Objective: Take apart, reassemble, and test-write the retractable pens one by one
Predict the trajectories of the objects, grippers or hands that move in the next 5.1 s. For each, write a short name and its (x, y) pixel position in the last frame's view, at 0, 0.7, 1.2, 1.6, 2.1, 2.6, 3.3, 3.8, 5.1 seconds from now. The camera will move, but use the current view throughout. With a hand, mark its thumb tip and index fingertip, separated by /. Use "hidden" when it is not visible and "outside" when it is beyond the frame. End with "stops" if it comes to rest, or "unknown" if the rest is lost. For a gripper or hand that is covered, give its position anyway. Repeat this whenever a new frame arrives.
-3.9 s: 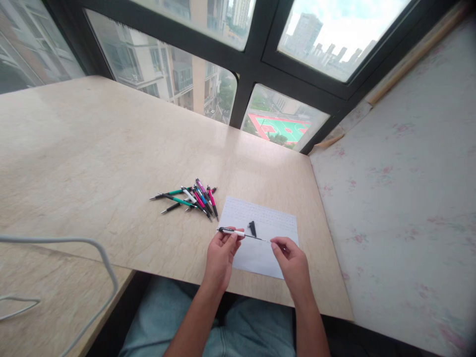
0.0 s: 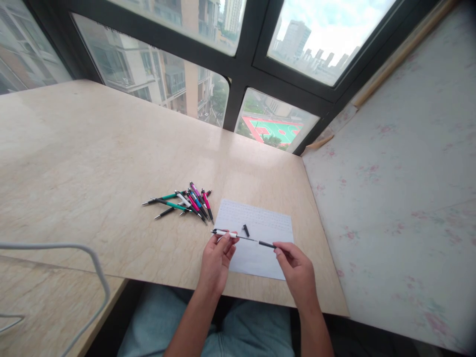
white retractable pen: (229, 234) (238, 238) (238, 238) (239, 239) (238, 238) (238, 238) (240, 239) (237, 239) (228, 235)
black pen barrel tube: (267, 245) (254, 242) (254, 244) (256, 246) (254, 245) (255, 246) (254, 249) (251, 246) (240, 243)
left hand: (230, 234)/(228, 232) (240, 238)/(237, 235) (242, 239)/(239, 235) (243, 239)/(239, 236) (243, 239)/(239, 236) (241, 239)/(238, 235) (243, 241)/(241, 237) (241, 239)/(238, 235) (227, 233)/(226, 231)
right hand: (278, 250)/(273, 245) (262, 247)/(258, 245) (262, 246)/(260, 244) (264, 244)/(259, 257) (261, 247)/(260, 251) (258, 249)/(256, 251) (260, 251)/(257, 265) (257, 249)/(256, 252) (249, 235)/(248, 232)

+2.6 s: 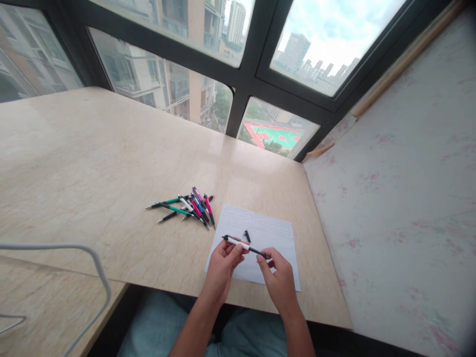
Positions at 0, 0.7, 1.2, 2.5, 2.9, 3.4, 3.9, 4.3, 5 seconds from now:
white retractable pen: (239, 244) (242, 245) (239, 244) (230, 241) (228, 237) (232, 239) (243, 246) (229, 237) (228, 236)
black pen barrel tube: (257, 252) (256, 255) (253, 252) (242, 249) (241, 244) (246, 245) hidden hidden hidden
black pen grip sleeve: (247, 236) (247, 236) (247, 236) (248, 237) (261, 244) (260, 251) (254, 251) (242, 241) (241, 239)
small silver pen tip: (243, 235) (243, 235) (243, 235) (243, 235) (243, 235) (243, 235) (243, 235) (243, 235) (256, 245)
left hand: (244, 244)/(240, 240) (245, 247)/(243, 243) (243, 245)/(240, 240) (229, 238)/(228, 236) (228, 237)/(226, 235) (234, 239)/(231, 236) (245, 246)/(243, 242) (230, 238)/(227, 234) (230, 237)/(227, 233)
right hand: (260, 255)/(258, 258) (262, 257)/(258, 271) (259, 255)/(257, 258) (250, 241)/(250, 238) (265, 249)/(264, 246) (266, 255)/(262, 251) (258, 255)/(255, 252) (253, 242)/(250, 234) (260, 246)/(257, 243)

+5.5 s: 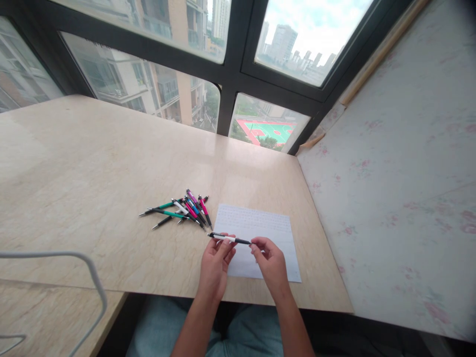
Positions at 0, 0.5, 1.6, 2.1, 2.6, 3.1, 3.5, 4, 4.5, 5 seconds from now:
white retractable pen: (229, 239) (229, 239) (231, 239) (235, 241) (234, 240) (235, 241) (236, 241) (234, 240) (237, 243) (265, 242)
left hand: (230, 239)/(226, 234) (230, 238)/(227, 234) (232, 240)/(228, 234) (236, 241)/(234, 237) (235, 240)/(232, 236) (236, 241)/(234, 237) (236, 242)/(234, 237) (235, 241)/(232, 236) (238, 242)/(236, 239) (244, 248)/(244, 246)
right hand: (252, 245)/(250, 243) (253, 246)/(250, 243) (254, 246)/(252, 244) (258, 241)/(255, 238) (257, 246)/(252, 253) (257, 245)/(255, 260) (259, 243)/(257, 261) (255, 246)/(253, 256) (253, 250)/(247, 250) (262, 248)/(270, 229)

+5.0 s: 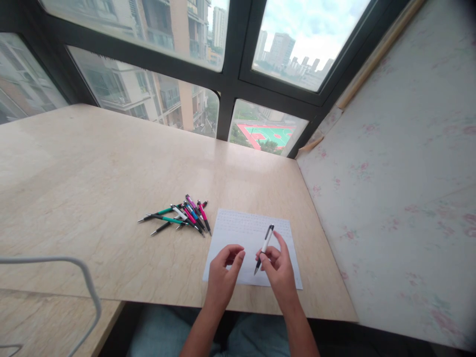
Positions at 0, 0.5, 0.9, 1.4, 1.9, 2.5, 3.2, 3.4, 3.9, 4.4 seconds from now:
white retractable pen: (264, 248) (280, 246) (284, 243) (280, 241) (282, 239) (280, 238) (281, 236) (281, 236) (280, 236) (290, 242)
left hand: (243, 254)/(244, 252) (224, 256)/(229, 253) (227, 252)/(232, 252) (225, 255)/(232, 253) (225, 258)/(230, 260) stops
right hand: (262, 253)/(270, 234) (278, 248)/(296, 234) (286, 243)/(303, 236) (279, 238)/(295, 233) (281, 237)/(298, 231) (279, 237)/(298, 231) (280, 235)/(299, 229) (279, 235)/(300, 229) (278, 235)/(299, 229) (276, 231)/(282, 244)

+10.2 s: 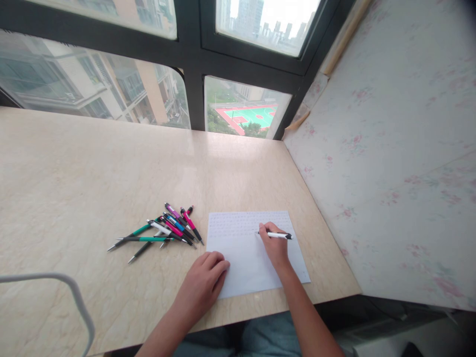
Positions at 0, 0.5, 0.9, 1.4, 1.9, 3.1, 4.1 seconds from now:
white retractable pen: (274, 235) (275, 234) (274, 234) (286, 233) (273, 231) (245, 243) (317, 231)
right hand: (261, 226)/(264, 238) (262, 225)/(265, 238) (262, 225)/(266, 238) (273, 222)/(272, 234) (269, 225)/(277, 209) (269, 247)/(268, 253) (325, 240)/(321, 236)

